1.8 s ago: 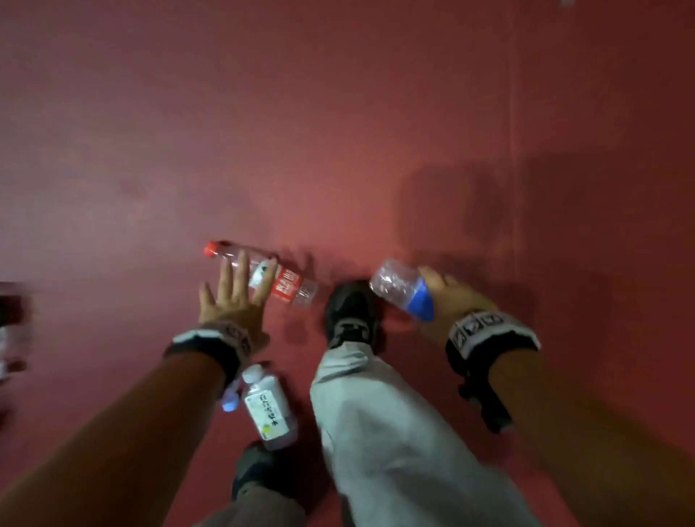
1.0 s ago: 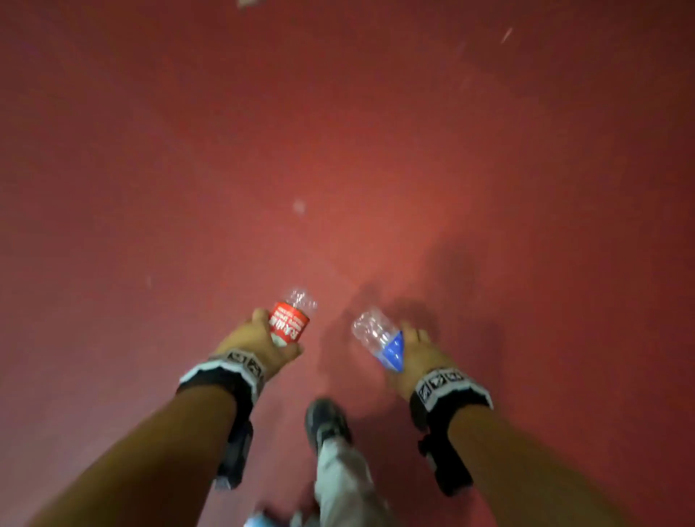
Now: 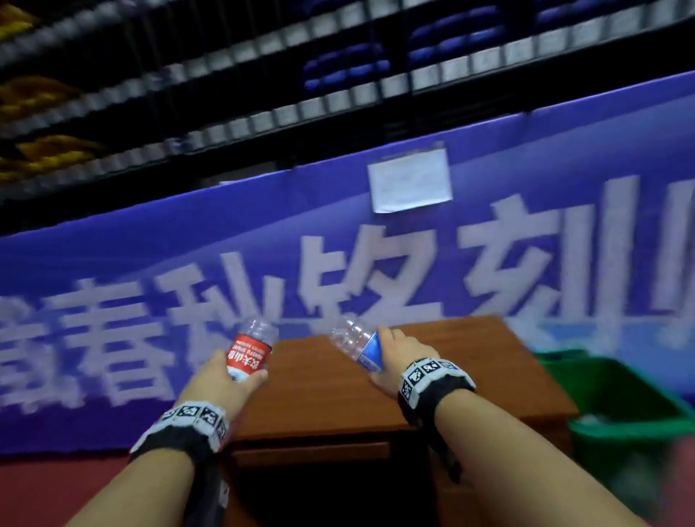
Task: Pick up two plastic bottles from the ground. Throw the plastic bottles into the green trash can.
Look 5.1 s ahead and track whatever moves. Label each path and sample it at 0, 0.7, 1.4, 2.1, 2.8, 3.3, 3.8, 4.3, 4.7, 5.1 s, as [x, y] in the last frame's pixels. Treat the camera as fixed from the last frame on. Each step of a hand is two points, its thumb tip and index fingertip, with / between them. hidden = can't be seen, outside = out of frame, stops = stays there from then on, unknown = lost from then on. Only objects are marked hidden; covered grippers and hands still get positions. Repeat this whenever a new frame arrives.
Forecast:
clear bottle with red label and red cap: [245, 359] [531, 285] [572, 290] [577, 325] [585, 340] hidden hidden hidden hidden hidden
clear bottle with dark blue label: [361, 344] [686, 385] [632, 370] [615, 443] [615, 443] hidden hidden hidden hidden hidden
left hand: [269, 374]/[235, 372] [542, 295]/[523, 291] [581, 304]/[558, 285] [592, 323]/[560, 313] [585, 312]/[557, 298] outside unknown
right hand: [368, 369]/[377, 334] [619, 324]/[651, 305] [622, 309]/[639, 298] [621, 318]/[627, 308] [626, 312]/[632, 298] outside unknown

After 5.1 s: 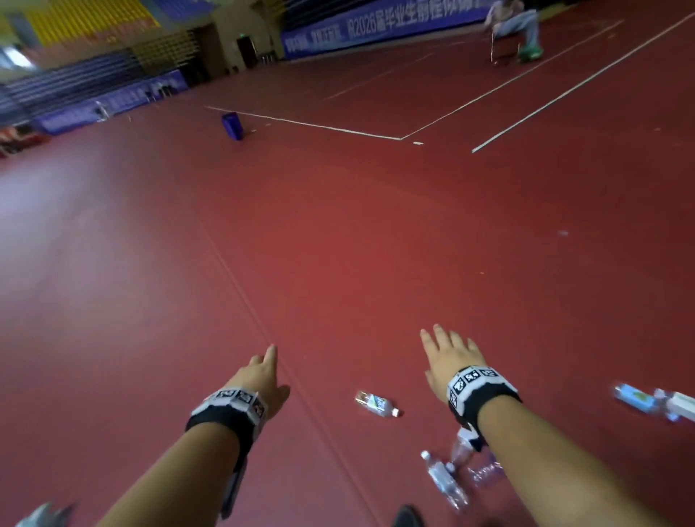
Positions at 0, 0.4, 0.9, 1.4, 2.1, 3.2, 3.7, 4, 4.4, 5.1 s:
white-capped bottle with lime label: [377, 404] [377, 404] [377, 404] [377, 404] [377, 404] [420, 348] [462, 223] [375, 205] hidden hidden
clear bottle with pale white label: [463, 448] [463, 448] [463, 448] [463, 448] [461, 440] [445, 388] [465, 308] [230, 403] hidden hidden
left hand: [289, 380]/[272, 338] [320, 276]/[318, 250] [393, 256]/[408, 233] [389, 367]/[395, 351] [386, 395]/[382, 384] [415, 352]/[418, 344] [426, 228]/[469, 219] [328, 227]/[377, 198] unknown
right hand: [426, 369]/[423, 325] [427, 302]/[434, 273] [436, 305]/[466, 291] [445, 401]/[475, 395] [441, 430]/[466, 436] [428, 383]/[457, 384] [398, 290]/[438, 295] [193, 332]/[96, 389] unknown

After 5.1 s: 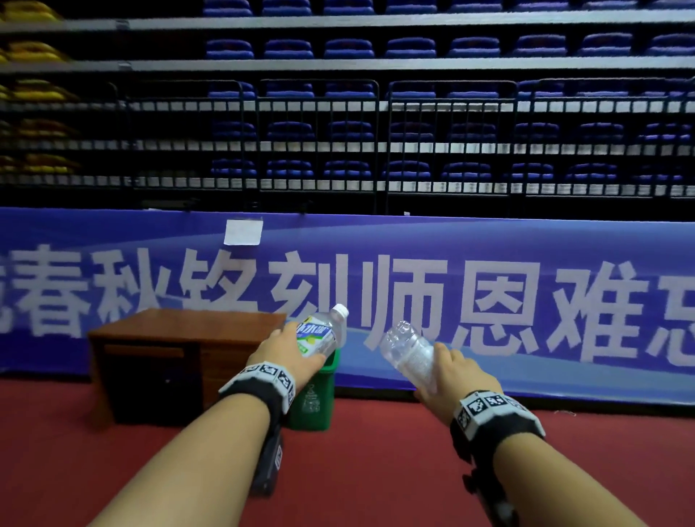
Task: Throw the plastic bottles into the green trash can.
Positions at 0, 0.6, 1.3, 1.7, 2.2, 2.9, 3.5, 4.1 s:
white-capped bottle with lime label: [317, 335] [341, 306] [311, 282] [301, 277] [300, 271] [288, 270] [300, 295] [302, 308]
clear bottle with pale white label: [412, 355] [395, 307] [353, 283] [335, 279] [331, 276] [309, 272] [315, 300] [317, 324]
left hand: [324, 357]/[301, 335] [346, 318]/[331, 310] [314, 290]/[302, 287] [305, 285]/[295, 282] [304, 277]/[295, 275] [290, 275]/[284, 273] [301, 293]/[293, 298] [305, 307]/[294, 314]
right hand: [414, 384]/[432, 353] [397, 324]/[408, 307] [354, 295]/[361, 284] [336, 291]/[343, 278] [332, 284]/[337, 272] [310, 279]/[314, 271] [313, 304]/[320, 299] [315, 317]/[319, 313]

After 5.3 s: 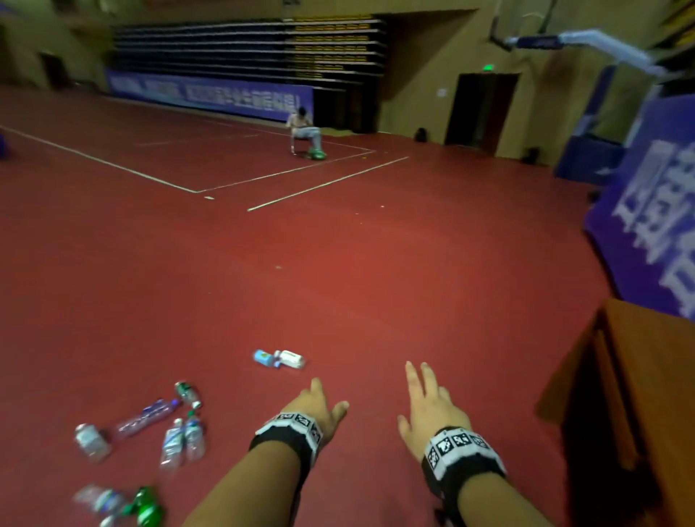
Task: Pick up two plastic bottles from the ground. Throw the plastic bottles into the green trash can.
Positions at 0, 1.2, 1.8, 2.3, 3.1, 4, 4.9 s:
bottle with light blue label and cap: [266, 359] [266, 359] [266, 359] [266, 359] [270, 296] [424, 150] [577, 271]
white-capped bottle with white label and black lettering: [291, 359] [291, 359] [291, 359] [291, 359] [299, 306] [450, 176] [516, 354]
left hand: [344, 399]/[313, 377] [257, 241]/[242, 229] [262, 287]/[255, 278] [258, 362]/[266, 345] [271, 298]/[265, 298] [423, 158]/[427, 152] [550, 280]/[588, 278]
right hand: [399, 411]/[408, 356] [282, 247]/[285, 226] [288, 290]/[295, 278] [282, 360]/[287, 343] [295, 308]/[305, 299] [434, 182]/[467, 158] [484, 338]/[525, 349]

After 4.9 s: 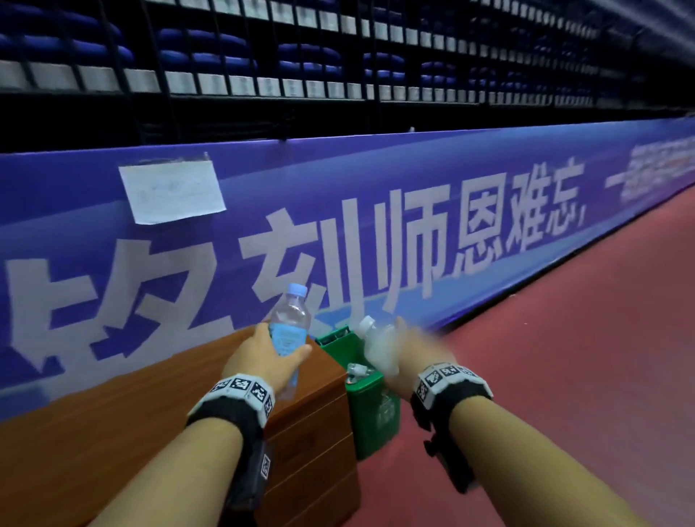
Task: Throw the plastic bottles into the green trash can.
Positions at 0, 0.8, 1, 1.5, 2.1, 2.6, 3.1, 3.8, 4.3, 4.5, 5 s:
bottle with light blue label and cap: [288, 336] [328, 307] [317, 298] [327, 285] [325, 278] [333, 293] [337, 300] [357, 310] hidden hidden hidden
white-capped bottle with white label and black lettering: [380, 346] [385, 312] [373, 301] [372, 289] [357, 282] [356, 294] [363, 304] hidden hidden hidden hidden
left hand: [310, 345]/[279, 339] [341, 312]/[320, 313] [328, 303]/[310, 303] [336, 288]/[321, 289] [334, 281]/[320, 285] [341, 291]/[328, 300] [345, 296]/[339, 304] [326, 287]/[303, 282] [276, 393]/[238, 414] outside outside
right hand: [381, 371]/[400, 315] [385, 322]/[396, 289] [372, 314]/[383, 280] [371, 299]/[381, 273] [358, 289]/[363, 269] [355, 298]/[361, 282] [354, 301]/[356, 290] [337, 293]/[336, 282] [268, 381]/[234, 365] [345, 509]/[300, 512] outside

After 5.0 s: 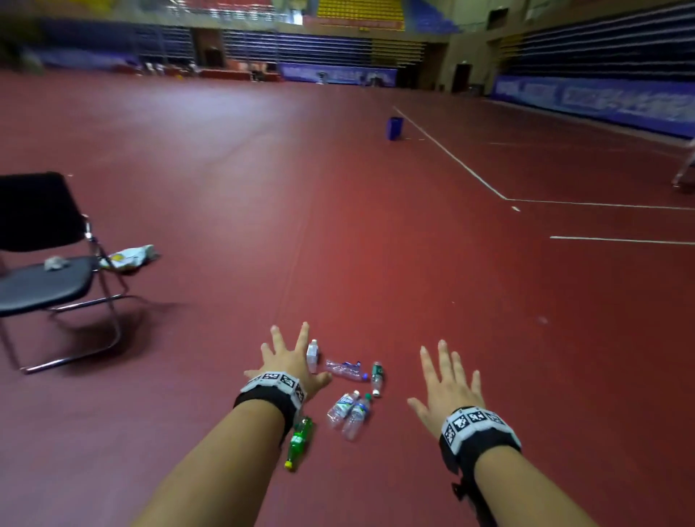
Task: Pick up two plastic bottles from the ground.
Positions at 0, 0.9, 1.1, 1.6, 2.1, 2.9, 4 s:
blue-capped clear bottle with torn blue label: [346, 371] [346, 371] [346, 371] [346, 371] [346, 371] [363, 339] hidden
clear bottle with dark green label: [377, 378] [377, 378] [377, 378] [377, 378] [373, 367] [409, 361] hidden
left hand: [333, 376]/[305, 322] [370, 270]/[360, 243] [367, 280]/[359, 258] [352, 342]/[347, 324] [347, 374]/[348, 349] [360, 337]/[361, 331] unknown
right hand: [409, 397]/[428, 346] [411, 282]/[423, 259] [412, 294]/[423, 274] [384, 337]/[392, 325] [371, 370]/[378, 361] [408, 358]/[418, 353] unknown

